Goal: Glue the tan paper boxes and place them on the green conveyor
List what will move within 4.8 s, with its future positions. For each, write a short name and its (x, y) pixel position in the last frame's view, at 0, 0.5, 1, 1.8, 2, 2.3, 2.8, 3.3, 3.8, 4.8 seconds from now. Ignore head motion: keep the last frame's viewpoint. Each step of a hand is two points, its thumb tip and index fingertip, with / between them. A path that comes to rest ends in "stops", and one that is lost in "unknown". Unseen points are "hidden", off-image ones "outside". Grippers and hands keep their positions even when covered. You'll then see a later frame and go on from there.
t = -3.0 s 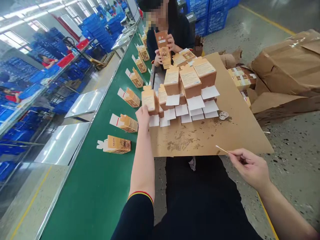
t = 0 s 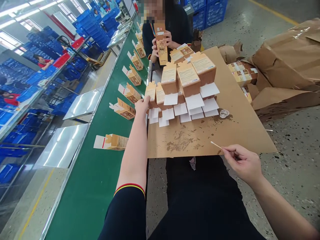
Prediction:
cotton glue swab: (218, 146) (229, 114) (199, 138) (197, 157) (201, 159) (200, 158) (211, 151) (215, 152) (227, 140) (184, 148)
tan paper box: hidden (148, 132) (160, 137) (168, 142) (168, 142) (138, 145) (127, 98) stops
tan paper box: hidden (150, 99) (150, 99) (150, 99) (150, 99) (150, 99) (150, 99) (139, 93) (128, 98) (162, 137)
right hand: (223, 149)/(222, 153) (231, 115)/(232, 118) (206, 140)/(205, 144) (203, 161)/(203, 166) (207, 163)/(205, 167) (207, 161)/(205, 166) (216, 155)/(216, 158) (221, 156)/(219, 159) (232, 142)/(231, 146) (187, 151)/(187, 157)

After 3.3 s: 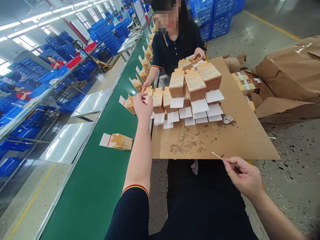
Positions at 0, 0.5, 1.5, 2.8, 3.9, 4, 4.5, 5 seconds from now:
cotton glue swab: (218, 156) (230, 144) (186, 151) (206, 164) (220, 154) (221, 155) (186, 148) (190, 158)
tan paper box: (148, 95) (137, 99) (167, 138) (132, 146) (125, 135) stops
tan paper box: hidden hidden (157, 101) (157, 101) (153, 122) (152, 125) (166, 138) (175, 141)
left hand: (149, 96)/(145, 95) (139, 104)/(133, 103) (174, 145)/(163, 135) (147, 145)/(129, 147) unknown
right hand: (223, 160)/(222, 163) (235, 147)/(233, 151) (189, 154)/(189, 160) (211, 167)/(210, 173) (226, 159)/(224, 162) (225, 159)/(224, 162) (190, 151)/(190, 157) (195, 162)/(196, 169)

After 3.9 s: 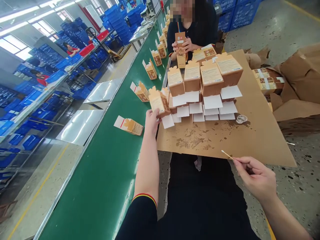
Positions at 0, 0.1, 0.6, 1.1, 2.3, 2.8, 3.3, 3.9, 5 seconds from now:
cotton glue swab: (227, 155) (228, 156) (191, 145) (195, 155) (243, 139) (242, 120) (209, 145) (195, 152) (249, 124)
tan paper box: (161, 115) (161, 117) (175, 132) (183, 135) (148, 129) stops
tan paper box: hidden (164, 96) (164, 96) (164, 96) (164, 96) (164, 90) (177, 132) (185, 134) (128, 137)
right hand: (233, 160)/(231, 163) (232, 161)/(231, 163) (195, 148)/(195, 154) (200, 159)/(200, 166) (247, 144)/(245, 146) (245, 122)/(243, 126) (215, 150)/(213, 153) (200, 156)/(201, 163) (254, 131)/(252, 132)

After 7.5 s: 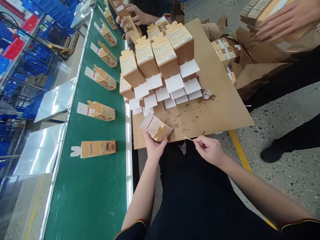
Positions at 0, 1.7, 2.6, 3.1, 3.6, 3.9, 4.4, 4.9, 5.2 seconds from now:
cotton glue swab: (189, 139) (197, 131) (178, 130) (177, 139) (194, 135) (189, 137) (196, 129) (202, 128) (209, 127)
tan paper box: (158, 129) (96, 118) stops
tan paper box: (126, 87) (124, 84) (144, 127) (153, 126) (163, 125) (148, 132) (51, 166) stops
tan paper box: hidden hidden (123, 90) (123, 90) (123, 90) (123, 90) (123, 90) (123, 90) (117, 83)
left hand: (168, 136)/(152, 129) (132, 87)/(131, 94) (157, 129)/(148, 123) (167, 131)/(151, 125) (168, 135)/(154, 128) (164, 136)/(148, 129) (109, 163)/(86, 176) (94, 88)/(95, 89) (121, 88)/(118, 91)
right hand: (194, 142)/(195, 147) (203, 133)/(202, 137) (181, 132)/(181, 136) (183, 141)/(184, 146) (199, 139)/(199, 143) (194, 139)/(195, 143) (202, 132)/(202, 136) (206, 131)/(205, 134) (215, 131)/(213, 134)

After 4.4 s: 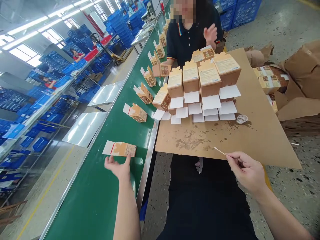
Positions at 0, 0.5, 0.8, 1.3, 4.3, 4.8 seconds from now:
cotton glue swab: (221, 151) (228, 152) (237, 154) (242, 125) (233, 151) (238, 149)
tan paper box: (162, 98) (162, 98) (158, 92) (155, 90) (142, 108) (142, 108)
left hand: (129, 156)/(109, 160) (139, 92)/(138, 93) (157, 96)/(153, 97) (155, 92)/(153, 96) (128, 145)/(109, 148) (160, 92)/(155, 95)
right hand: (228, 156)/(226, 161) (234, 157)/(231, 160) (246, 160)/(241, 163) (248, 126)/(246, 134) (239, 156)/(236, 160) (245, 155)/(240, 159)

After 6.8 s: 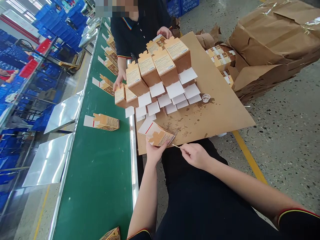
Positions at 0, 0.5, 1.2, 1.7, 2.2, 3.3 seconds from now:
cotton glue swab: (176, 146) (190, 143) (189, 138) (210, 131) (215, 128) (175, 144)
tan paper box: (160, 135) (136, 146) (103, 161) (82, 155) stops
tan paper box: (121, 96) (121, 96) (121, 96) (121, 96) (117, 105) (152, 133)
right hand: (182, 149)/(183, 155) (196, 147)/(195, 152) (193, 138)/(194, 144) (212, 134)/(214, 136) (218, 133)/(220, 134) (181, 146)/(183, 151)

